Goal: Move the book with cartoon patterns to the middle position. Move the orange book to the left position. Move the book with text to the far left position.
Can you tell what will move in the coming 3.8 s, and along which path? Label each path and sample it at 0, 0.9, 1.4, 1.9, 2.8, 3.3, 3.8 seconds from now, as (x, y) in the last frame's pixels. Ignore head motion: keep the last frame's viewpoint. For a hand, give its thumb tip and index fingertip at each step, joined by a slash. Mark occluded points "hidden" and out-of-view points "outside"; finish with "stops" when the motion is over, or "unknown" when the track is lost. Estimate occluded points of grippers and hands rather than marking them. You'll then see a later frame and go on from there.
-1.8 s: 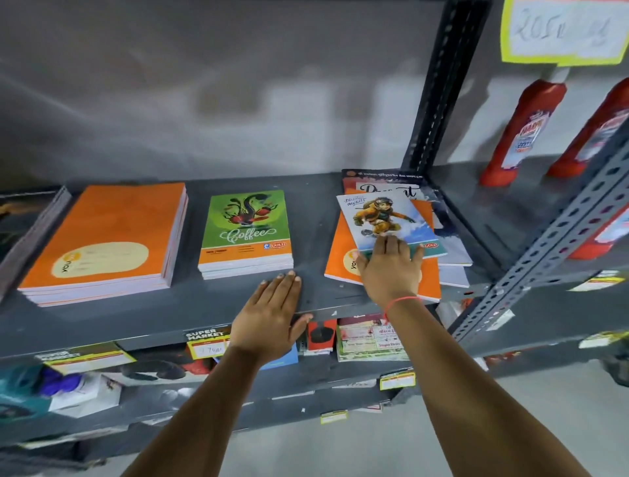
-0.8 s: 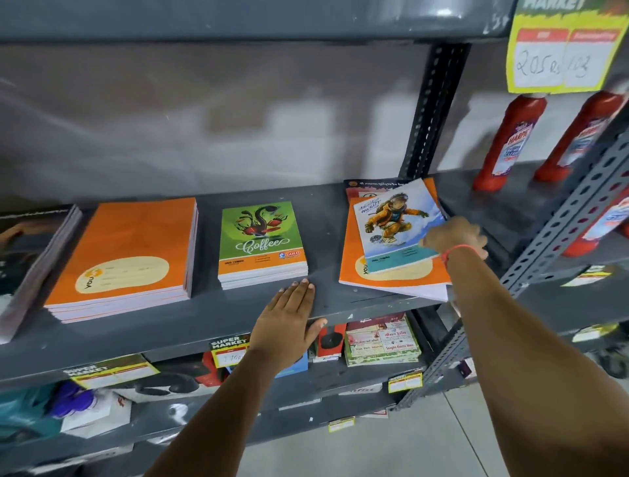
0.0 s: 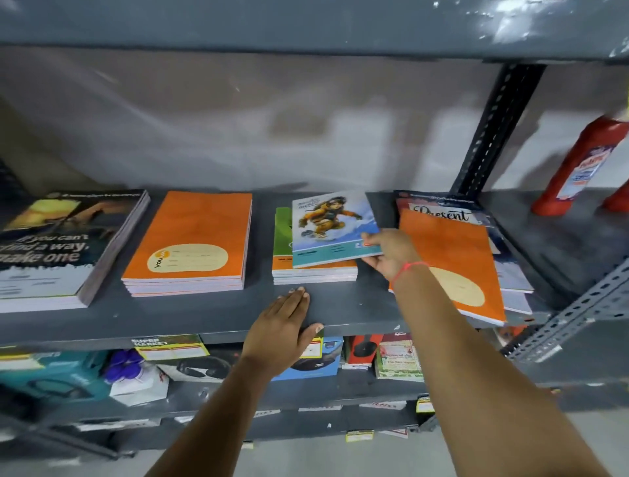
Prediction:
small cartoon snowboarder notebook: (334, 228) (313, 242) stops
orange notebook: (450, 262) (454, 257) (466, 252) (252, 213) (194, 239) stops
"Present is a gift" notebook: (452, 216) (452, 216) (452, 216) (452, 216) (452, 216) (452, 216) (463, 244)
left hand: (317, 313)/(303, 310) (412, 280)/(405, 279) (405, 260)/(420, 266) (195, 243)/(205, 232) (194, 250)/(201, 239) (402, 281)/(411, 281) (416, 276)/(418, 278)
right hand: (359, 240)/(367, 234) (470, 289)/(490, 283) unknown

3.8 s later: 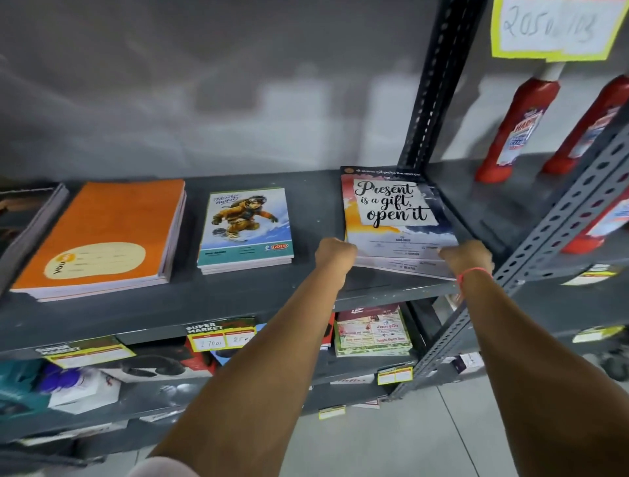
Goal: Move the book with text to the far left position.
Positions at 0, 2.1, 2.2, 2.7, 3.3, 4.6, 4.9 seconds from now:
"Present is a gift" notebook: (395, 216) outside stops
"Present is a gift" notebook: (408, 268) (408, 268) (408, 268) (408, 268) (402, 226) hidden (79, 180)
left hand: (352, 253)/(353, 255) outside outside (153, 229)/(163, 228) (356, 256)/(353, 257) unknown
right hand: (440, 250)/(456, 256) outside outside (243, 236)/(234, 242) (440, 264)/(447, 267) unknown

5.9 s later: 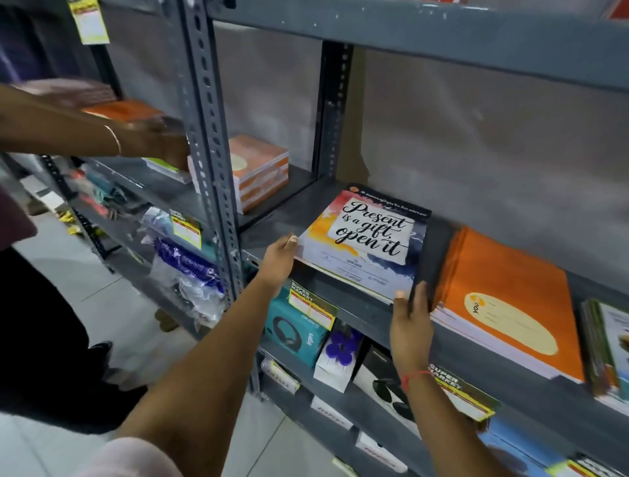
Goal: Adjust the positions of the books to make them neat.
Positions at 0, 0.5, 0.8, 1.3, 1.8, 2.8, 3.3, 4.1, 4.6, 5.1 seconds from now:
left hand: (298, 237)/(305, 244) (298, 260)/(296, 238) (297, 254)/(299, 234) (300, 248)/(297, 231) (298, 244)/(297, 235) (298, 240)/(298, 235) (448, 296)/(443, 280) (450, 310)/(445, 291) (447, 306)/(441, 292) (449, 304)/(441, 292)
right hand: (400, 289)/(417, 275) (382, 295)/(406, 274) (383, 295)/(406, 274) (382, 294)/(401, 275) (386, 289)/(403, 273) (389, 287)/(402, 273) (561, 345)/(598, 330) (557, 374)/(579, 350) (560, 368)/(572, 347) (564, 367)/(570, 349)

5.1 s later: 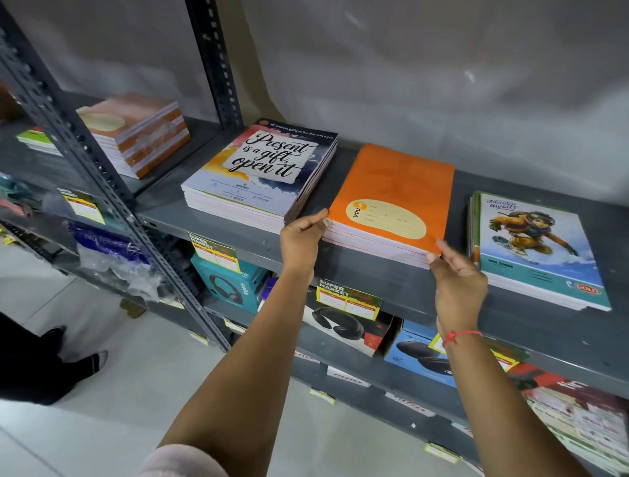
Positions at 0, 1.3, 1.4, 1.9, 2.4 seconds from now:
small cartoon snowboarder notebook: (538, 246) (528, 240) (528, 240) (526, 236) (531, 236)
left hand: (329, 221)/(326, 212) (483, 272)/(472, 249) (480, 270)/(472, 250) (477, 267)/(468, 251) (474, 264)/(469, 247)
right hand: (429, 254)/(439, 238) (586, 300)/(605, 279) (585, 298)/(603, 279) (588, 296)/(599, 280) (600, 301)/(612, 286)

